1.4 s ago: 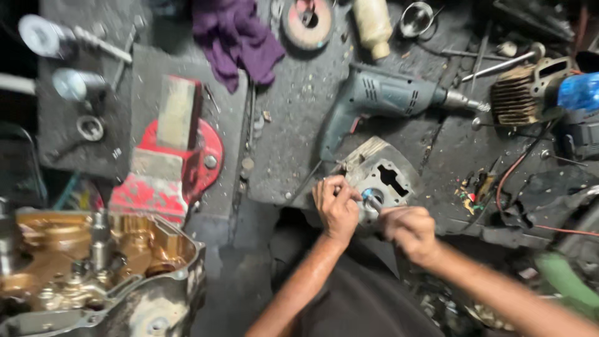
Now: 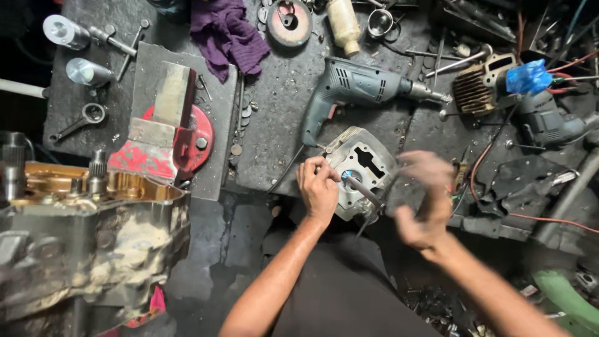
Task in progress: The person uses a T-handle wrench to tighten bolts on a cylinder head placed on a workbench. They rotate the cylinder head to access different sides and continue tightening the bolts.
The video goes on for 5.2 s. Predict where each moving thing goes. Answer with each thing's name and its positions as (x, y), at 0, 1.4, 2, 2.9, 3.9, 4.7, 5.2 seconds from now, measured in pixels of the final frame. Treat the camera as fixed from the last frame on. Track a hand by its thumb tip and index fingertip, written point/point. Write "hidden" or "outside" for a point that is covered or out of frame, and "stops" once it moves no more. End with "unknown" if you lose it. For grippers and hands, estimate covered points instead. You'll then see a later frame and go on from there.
T-handle wrench: (369, 195) (362, 191) (367, 192) (361, 185) (371, 193) (426, 165) (427, 164)
left hand: (330, 177)/(335, 179) (334, 178)/(335, 181) (330, 176)/(334, 178) (330, 172)/(334, 174) (328, 174)/(333, 176) (319, 166)/(321, 165) (317, 162)/(320, 160)
right hand: (389, 211)/(384, 182) (374, 238)/(367, 228) (387, 231)/(358, 207) (388, 220)/(371, 197) (400, 209)/(386, 197) (431, 189)/(439, 170) (513, 190)/(525, 179)

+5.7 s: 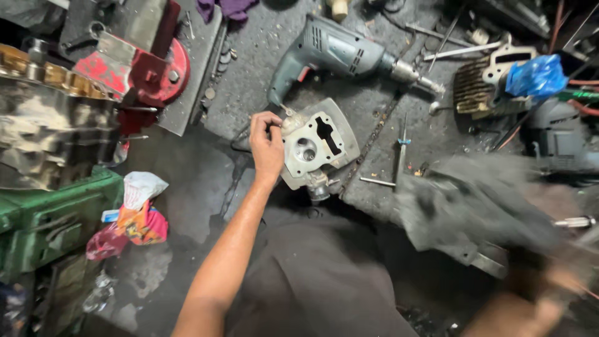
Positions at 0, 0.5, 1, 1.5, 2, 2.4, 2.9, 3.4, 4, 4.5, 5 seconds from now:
silver cylinder head: (316, 147) (310, 147) (309, 140) (305, 141) (308, 139) (305, 143) (311, 144) (307, 150) (306, 195) (280, 250) (275, 250)
dark grey rag: (473, 206) (426, 153) (304, 138) (312, 146) (310, 144) (334, 144) (413, 174) (478, 170) stops
left hand: (274, 125)/(277, 123) (273, 127)/(276, 124) (271, 127)/(274, 125) (272, 128)/(274, 125) (274, 127)/(276, 126) (274, 127)/(276, 127) (276, 127)/(279, 126) (293, 197)/(268, 140) (252, 217)/(249, 147) (188, 274)/(230, 179) (176, 264)/(240, 175)
right hand: (418, 212)/(411, 222) (402, 191)/(415, 168) (298, 161)/(289, 141) (305, 156)/(306, 147) (301, 161)/(304, 147) (330, 160)/(324, 144) (410, 147)/(405, 138) (338, 145)/(357, 127) (374, 146)/(372, 130) (349, 207)/(339, 170) (351, 219)/(350, 179)

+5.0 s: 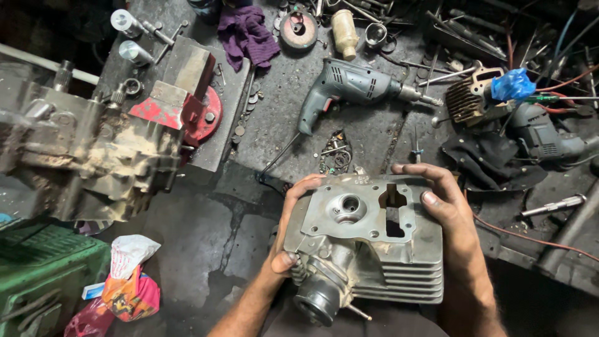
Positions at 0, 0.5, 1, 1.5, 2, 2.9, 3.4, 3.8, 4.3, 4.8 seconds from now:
silver cylinder head: (365, 239) (376, 229) (372, 220) (352, 170) (349, 167) (343, 176) (340, 179) (341, 181) (349, 182) (351, 183)
left hand: (292, 257)/(315, 180) (329, 240)/(318, 177) (360, 239)/(332, 174) (357, 214)/(328, 170) (315, 174)/(309, 158) (323, 198)/(313, 189) (315, 205)/(309, 200) (315, 150)/(311, 140) (346, 164)/(347, 155) (349, 164)/(352, 153)
right hand: (428, 198)/(410, 170) (424, 189)/(403, 170) (404, 187)/(378, 185) (382, 139)/(370, 135) (394, 195)/(393, 188) (385, 154)/(379, 153) (373, 150)/(374, 140) (408, 184)/(407, 195) (429, 262)/(434, 256) (416, 211)/(431, 201)

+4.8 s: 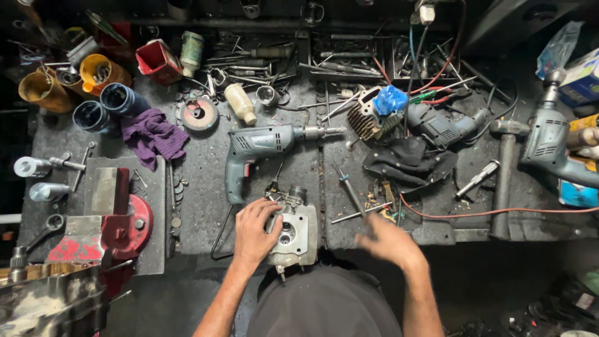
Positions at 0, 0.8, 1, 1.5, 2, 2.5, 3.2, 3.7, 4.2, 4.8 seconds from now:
silver cylinder head: (290, 234) (292, 235) (281, 234) (281, 234) (281, 234) (281, 234) (274, 242) stops
dark grey rag: (410, 164) (563, 210) (446, 233) (352, 247) (194, 171) (187, 191) stops
engine valve: hidden (456, 168) (456, 168) (456, 168) (456, 168) (456, 168) (287, 228) (281, 237) (273, 244) (264, 252)
left hand: (280, 219)/(278, 208) (278, 218)/(277, 207) (298, 229)/(300, 217) (340, 233)/(356, 221) (201, 201)/(179, 188) (234, 258)/(221, 253) (279, 264)/(272, 253) (282, 264)/(276, 249) (281, 261)/(274, 249) (281, 261)/(270, 249)
right hand: (360, 235)/(371, 219) (505, 193)/(507, 184) (400, 215)/(405, 203) (338, 259)/(330, 247) (426, 167)/(446, 156) (426, 155)/(434, 157) (300, 223)/(300, 215) (290, 235)/(299, 232) (298, 248)/(289, 238) (287, 254)/(287, 246)

